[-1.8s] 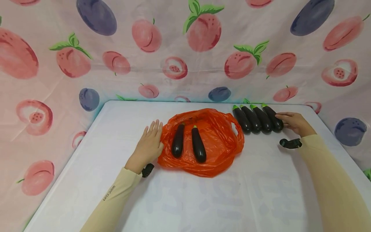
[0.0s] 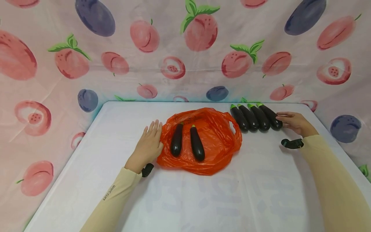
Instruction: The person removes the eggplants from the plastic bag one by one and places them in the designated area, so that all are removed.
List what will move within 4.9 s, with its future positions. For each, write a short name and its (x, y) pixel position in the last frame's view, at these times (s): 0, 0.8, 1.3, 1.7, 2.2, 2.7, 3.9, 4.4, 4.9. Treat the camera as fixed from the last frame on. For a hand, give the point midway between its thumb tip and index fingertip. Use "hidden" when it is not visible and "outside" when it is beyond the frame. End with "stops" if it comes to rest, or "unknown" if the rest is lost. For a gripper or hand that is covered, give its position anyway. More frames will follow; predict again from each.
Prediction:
right hand: (275, 115) (278, 115) (284, 111) (282, 107) (270, 106) (253, 112) (220, 127) (212, 130) (206, 134)

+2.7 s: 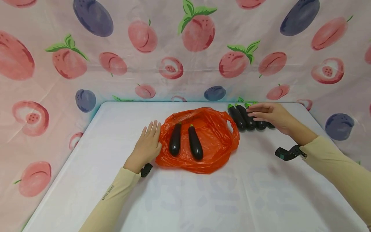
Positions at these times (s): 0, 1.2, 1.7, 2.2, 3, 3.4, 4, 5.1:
right hand: (249, 112) (217, 126) (210, 130) (204, 133) (198, 137) (195, 138) (193, 139) (193, 141)

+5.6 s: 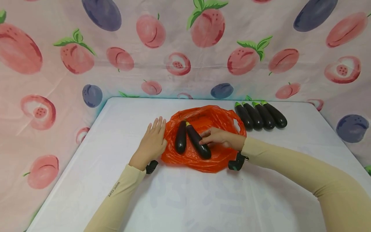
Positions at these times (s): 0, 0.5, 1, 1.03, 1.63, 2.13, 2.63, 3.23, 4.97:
dark purple eggplant: (198, 142) (199, 141) (200, 139) (200, 139) (200, 139) (203, 134) (207, 121) (218, 114) (280, 100)
right hand: (200, 140) (200, 140) (202, 138) (202, 138) (203, 137) (206, 133) (212, 122) (223, 116) (285, 101)

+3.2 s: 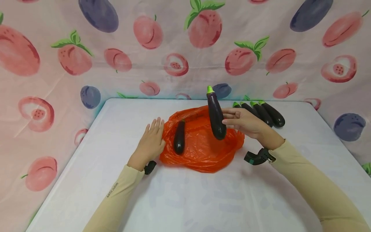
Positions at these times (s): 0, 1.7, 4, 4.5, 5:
dark purple eggplant: (216, 115) (277, 99) (285, 115) (280, 123) (276, 130)
right hand: (220, 116) (282, 100) (288, 116) (285, 123) (280, 131)

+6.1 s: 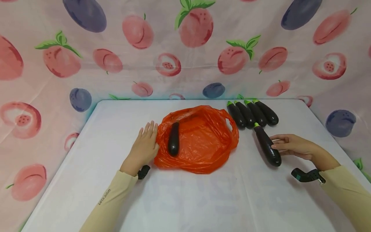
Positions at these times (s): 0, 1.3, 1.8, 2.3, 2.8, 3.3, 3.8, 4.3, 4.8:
dark purple eggplant: (268, 146) (265, 145) (259, 139) stops
right hand: (271, 142) (268, 141) (271, 140) (274, 135) (266, 126) (243, 123) (223, 122) (205, 126) (193, 127)

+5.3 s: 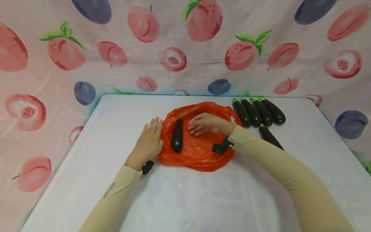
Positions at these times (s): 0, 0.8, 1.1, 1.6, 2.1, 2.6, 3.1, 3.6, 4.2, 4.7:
dark purple eggplant: (177, 135) (177, 135) (177, 135) (177, 135) (178, 135) (179, 135) (181, 135) (184, 134) (190, 129) (195, 127)
right hand: (190, 125) (183, 128) (182, 129) (180, 129) (180, 129) (179, 130) (183, 130) (187, 130) (195, 124) (200, 122)

